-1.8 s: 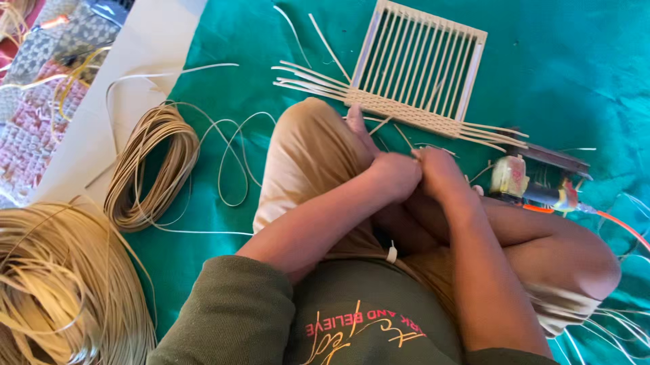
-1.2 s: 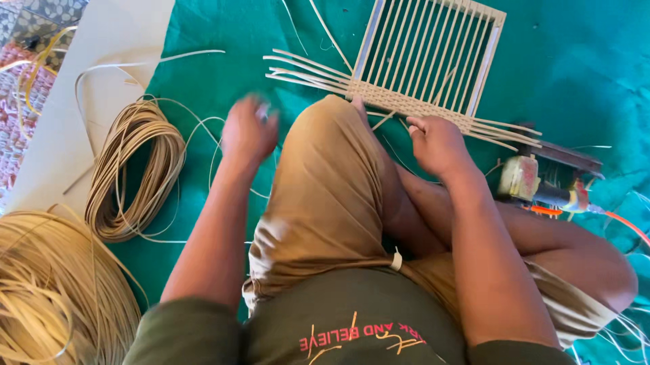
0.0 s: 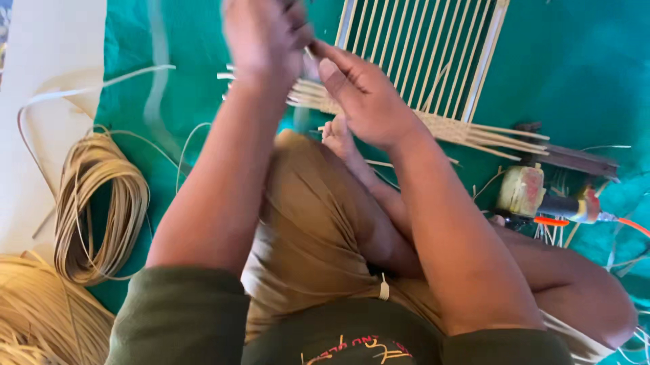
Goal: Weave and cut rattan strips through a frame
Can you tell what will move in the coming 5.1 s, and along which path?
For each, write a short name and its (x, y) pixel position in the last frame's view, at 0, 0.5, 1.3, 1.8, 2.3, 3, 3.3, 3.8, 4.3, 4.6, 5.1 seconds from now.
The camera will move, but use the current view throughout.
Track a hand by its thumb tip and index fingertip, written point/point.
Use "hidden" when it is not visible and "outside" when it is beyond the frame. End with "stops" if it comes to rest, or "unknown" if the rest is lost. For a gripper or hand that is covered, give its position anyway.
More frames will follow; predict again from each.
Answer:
long flat rattan strip: (303, 91) (365, 33) (270, 39) (263, 69) (231, 107) (307, 21) (339, 54) (224, 99) (213, 83) (219, 72) (229, 62)
right hand: (322, 67)/(306, 39) (486, 63)/(485, 73) (421, 63)/(419, 67) (419, 45)/(423, 61) (398, 41)/(414, 58) (404, 46)/(384, 54) (347, 43)/(342, 63) (338, 58)/(327, 62) (345, 65)/(348, 75) (345, 64)/(350, 79) (361, 65)/(372, 82)

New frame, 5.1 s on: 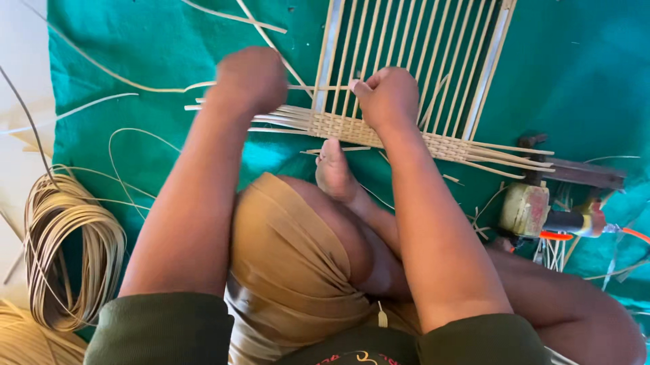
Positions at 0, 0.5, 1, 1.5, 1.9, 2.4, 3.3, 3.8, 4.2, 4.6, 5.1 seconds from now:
long flat rattan strip: (203, 85) (203, 70) (212, 61) (192, 63) (218, 71) (235, 63) (235, 63) (235, 63) (235, 63) (227, 79) (225, 63)
pneumatic staple gun: (559, 203) (559, 203) (559, 203) (546, 206) (552, 208) (638, 234) outside outside stops
left hand: (270, 80)/(272, 80) (272, 77)/(274, 77) (291, 77)/(282, 81) (293, 81)/(290, 83) (365, 106)/(349, 106) (566, 236)/(557, 196) (591, 275)/(560, 280) (492, 247)/(482, 229) (372, 119)/(367, 118) (292, 79)/(294, 80) (293, 78)/(294, 75)
right hand: (355, 79)/(368, 99) (377, 80)/(390, 104) (469, 160)/(487, 178) (550, 239)/(560, 215) (535, 239)/(547, 212) (575, 246)/(598, 230) (589, 318)/(609, 313) (617, 275)/(609, 267) (457, 166)/(466, 175) (399, 119)/(401, 94) (405, 108)/(409, 88)

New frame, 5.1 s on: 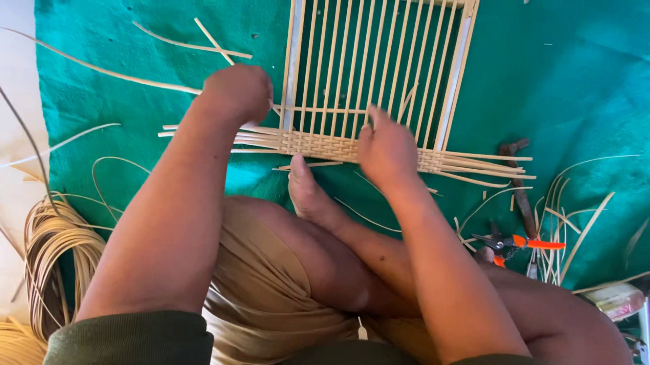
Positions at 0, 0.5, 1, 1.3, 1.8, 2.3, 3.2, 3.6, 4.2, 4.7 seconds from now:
long flat rattan strip: (198, 92) (190, 94) (191, 100) (278, 109) (285, 110) (291, 110) (314, 111) (342, 115) (368, 115) (339, 116)
left hand: (256, 103)/(260, 100) (252, 105)/(251, 105) (263, 106)/(254, 106) (271, 111)/(269, 115) (267, 112)/(262, 113) (268, 112)/(265, 114) (288, 110)/(287, 114) (309, 137)/(281, 127) (306, 135)/(284, 119) (367, 166)/(383, 117)
right hand: (365, 125)/(371, 105) (381, 112)/(391, 111) (390, 111)/(396, 137) (402, 118)/(400, 124) (419, 112)/(429, 110) (438, 114)/(441, 117) (477, 113)/(469, 113) (518, 128)/(513, 142) (551, 135)/(550, 144) (410, 174)/(418, 110)

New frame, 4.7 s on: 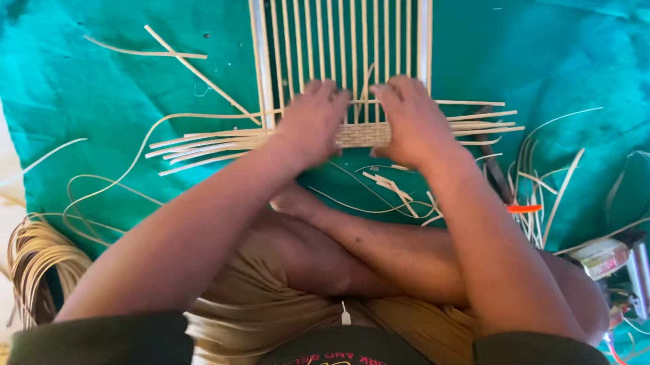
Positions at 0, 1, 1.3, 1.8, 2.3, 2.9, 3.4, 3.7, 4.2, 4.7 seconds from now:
long flat rattan strip: (305, 107) (296, 121) (297, 125) (304, 122) (324, 122) (327, 123) (328, 125) (328, 124) (315, 123) (315, 124)
left hand: (336, 153)/(344, 102) (275, 138)/(277, 123) (278, 138)/(284, 129) (367, 134)/(372, 127) (407, 157)/(436, 103) (409, 150)/(425, 119) (409, 153)/(430, 112) (421, 148)/(432, 103) (395, 108)/(387, 109) (419, 67)/(412, 76)
right hand: (377, 154)/(374, 90) (317, 159)/(305, 118) (313, 144)/(303, 127) (410, 133)/(411, 111) (440, 103)/(442, 119) (440, 117)/(444, 126) (440, 118)/(450, 140) (432, 116)/(437, 143) (416, 129)/(420, 127) (417, 140)/(412, 117)

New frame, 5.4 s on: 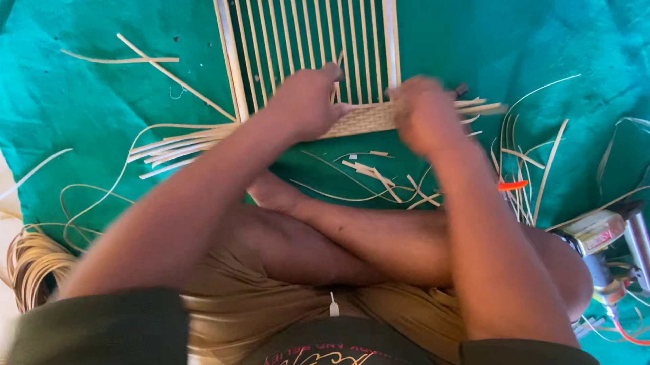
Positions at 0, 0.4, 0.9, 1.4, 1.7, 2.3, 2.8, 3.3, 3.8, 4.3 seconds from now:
long flat rattan strip: (284, 114) (287, 115) (276, 118) (247, 124) (229, 125) (176, 124) (230, 123) (285, 117) (271, 120) (282, 118)
orange-handled shears: (508, 187) (508, 187) (455, 193) (442, 179) (366, 140) (177, 169) (264, 136) (349, 163) stops
thin rattan offcut: hidden (441, 157) (441, 157) (441, 157) (378, 139) (353, 109) stops
left hand: (353, 108)/(340, 74) (237, 115)/(236, 104) (219, 125)/(238, 121) (164, 123)/(168, 121) (135, 150)/(144, 149) (131, 151)/(137, 154) (148, 163)/(161, 162) (221, 124)/(232, 121) (239, 123)/(238, 126) (250, 123)/(244, 123)
right hand: (400, 114)/(389, 92) (481, 148)/(478, 155) (473, 186)/(472, 184) (440, 176)/(459, 180) (366, 170)/(395, 111) (190, 168)/(192, 171) (260, 156)/(267, 132) (263, 162)/(240, 123) (243, 122)/(258, 130) (253, 120)/(263, 130)

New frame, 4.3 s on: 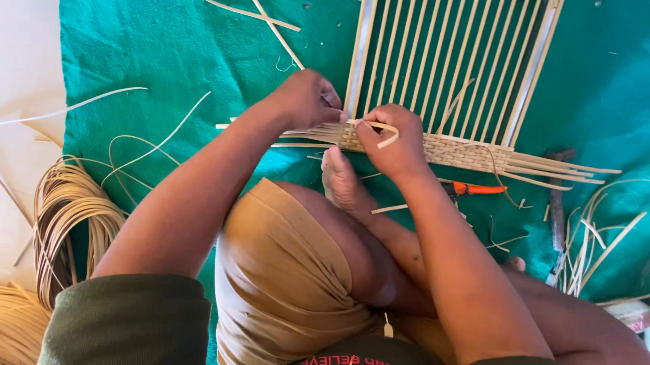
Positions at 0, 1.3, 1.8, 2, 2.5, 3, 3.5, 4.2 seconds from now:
long flat rattan strip: (386, 127) (400, 128) (403, 131) (406, 133) (424, 124) (443, 135) stops
thin rattan offcut: (487, 150) (487, 150) (487, 150) (487, 150) (442, 157) (438, 171) (516, 147) outside
left hand: (346, 119)/(337, 116) (366, 116)/(359, 121) (362, 131)/(359, 127) (354, 150)/(370, 126) (360, 135)/(380, 109) (422, 153)/(399, 159) (406, 124)/(376, 134) (378, 168)/(371, 155)
right hand: (361, 122)/(366, 134) (384, 73)/(383, 82) (385, 71)/(389, 49) (406, 105)/(424, 61) (471, 153)/(459, 139) (437, 170)/(437, 163) (605, 152)/(612, 174) (579, 235)/(575, 238)

